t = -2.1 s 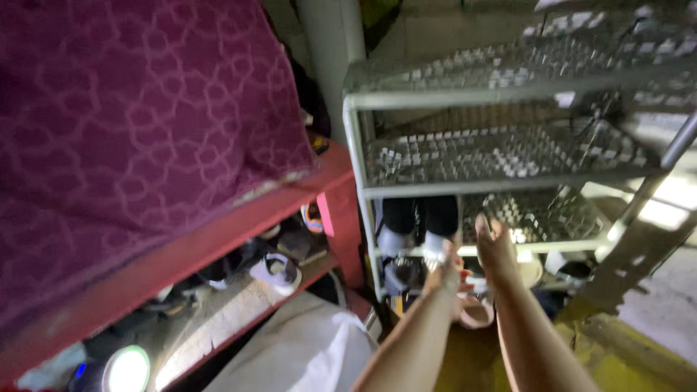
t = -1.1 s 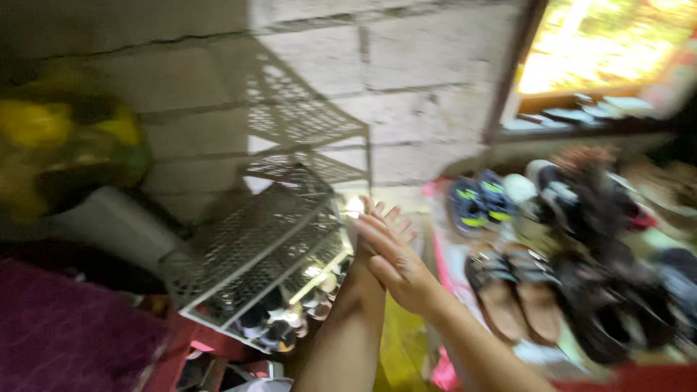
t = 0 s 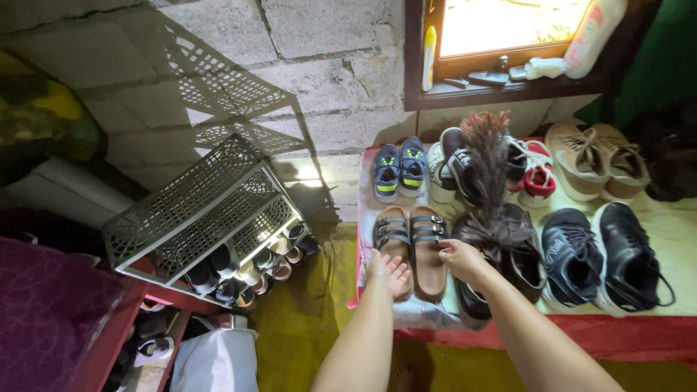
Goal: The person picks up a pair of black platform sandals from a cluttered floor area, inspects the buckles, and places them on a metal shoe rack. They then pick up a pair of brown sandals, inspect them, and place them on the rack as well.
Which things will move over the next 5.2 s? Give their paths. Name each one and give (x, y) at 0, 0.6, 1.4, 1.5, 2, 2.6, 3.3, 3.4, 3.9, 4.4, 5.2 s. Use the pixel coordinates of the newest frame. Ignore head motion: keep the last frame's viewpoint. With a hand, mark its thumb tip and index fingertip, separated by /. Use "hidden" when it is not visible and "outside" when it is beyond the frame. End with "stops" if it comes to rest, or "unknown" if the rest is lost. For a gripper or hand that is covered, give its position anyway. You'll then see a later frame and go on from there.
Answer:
brown sandal with three black buckled straps: (392, 246) (392, 250) (364, 177) (359, 172) (326, 174) (272, 209) (259, 217) (259, 210) (267, 188) (292, 166) (281, 182)
left hand: (374, 248)/(389, 254) (380, 237)/(391, 239) (339, 177)/(356, 165) (339, 169)/(351, 158) (346, 170)/(334, 161) (308, 186)/(296, 171) (302, 179)/(293, 168) (295, 182)/(288, 168) (240, 187)/(254, 163) (265, 211)/(239, 205) (276, 206)/(265, 201)
right hand: (440, 254)/(438, 243) (412, 233)/(409, 227) (378, 139)/(370, 132) (370, 136)/(361, 129) (315, 232)/(297, 199) (294, 162)/(292, 142) (293, 175)/(275, 160) (298, 159)/(282, 146) (301, 121)/(286, 122) (305, 97)/(296, 91) (302, 131)/(297, 126)

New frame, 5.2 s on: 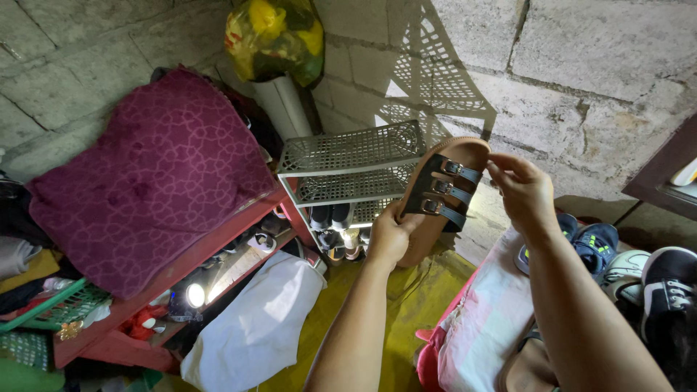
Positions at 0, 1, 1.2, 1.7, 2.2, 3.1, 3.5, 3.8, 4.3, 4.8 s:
brown sandal with three black buckled straps: (439, 198) (400, 201) (397, 203) (386, 208) (357, 206) (334, 213) (358, 235) (349, 223) (335, 232) (355, 240)
left hand: (421, 215)/(414, 204) (387, 219)/(373, 212) (382, 222)/(369, 210) (365, 232)/(357, 214) (340, 236)/(328, 224) (321, 241)/(300, 224) (343, 227)/(349, 239) (338, 217)/(346, 218) (321, 222)/(327, 226) (357, 223)/(350, 222)
right hand: (490, 167)/(488, 159) (468, 178)/(465, 170) (446, 177)/(445, 174) (405, 189)/(410, 191) (407, 179)/(409, 177) (352, 223)/(351, 225) (358, 219)/(355, 218) (350, 233)/(351, 228) (388, 217)/(388, 214) (381, 227)/(380, 228)

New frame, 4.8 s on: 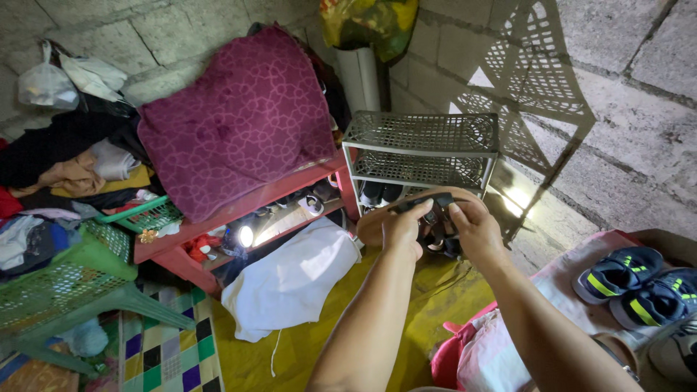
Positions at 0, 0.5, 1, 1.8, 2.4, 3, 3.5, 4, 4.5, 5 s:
brown sandal with three black buckled straps: (423, 216) (445, 205) (478, 195) (506, 197) (505, 188) (524, 191) (487, 155) (514, 175) (520, 174) (540, 166)
left hand: (429, 198)/(420, 197) (459, 189)/(449, 189) (501, 193)/(492, 186) (531, 199)/(531, 194) (472, 164)/(522, 174) (455, 158)/(532, 153) (422, 144)/(484, 123) (539, 173)/(548, 169) (521, 165)/(534, 167) (547, 194)/(543, 173)
right hand: (452, 208)/(450, 209) (477, 198)/(473, 203) (518, 193)/(514, 197) (541, 204)/(541, 180) (532, 206)/(549, 169) (574, 170)/(600, 135) (512, 247)/(509, 211) (574, 177)/(582, 134) (633, 149)/(605, 148) (635, 159)/(615, 154)

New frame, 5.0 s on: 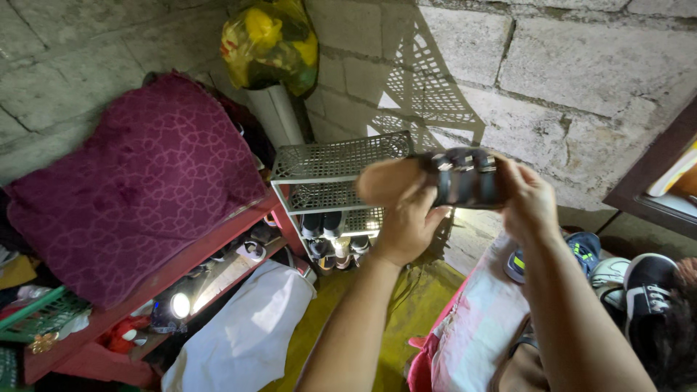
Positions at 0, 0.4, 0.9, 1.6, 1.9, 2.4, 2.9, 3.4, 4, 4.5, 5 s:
brown sandal with three black buckled straps: (441, 181) (462, 185) (460, 195) (454, 198) (426, 209) (435, 183) (435, 208) (406, 188) (502, 174) (507, 206) (449, 228)
left hand: (451, 206)/(444, 188) (350, 182)/(347, 172) (380, 196)/(378, 181) (405, 215)/(402, 206) (397, 225)/(387, 200) (378, 211)/(371, 194) (413, 230)/(424, 225) (400, 210)/(416, 216) (458, 184)/(449, 172) (478, 197)/(469, 178) (402, 188)/(428, 198)
right hand: (510, 162)/(495, 160) (533, 163)/(517, 162) (531, 168)/(518, 157) (385, 227)/(375, 187) (458, 163)/(452, 165) (534, 99)/(510, 96) (474, 115)/(470, 109) (422, 240)/(432, 198) (505, 191)/(497, 190) (496, 213)/(489, 212) (463, 266)/(450, 241)

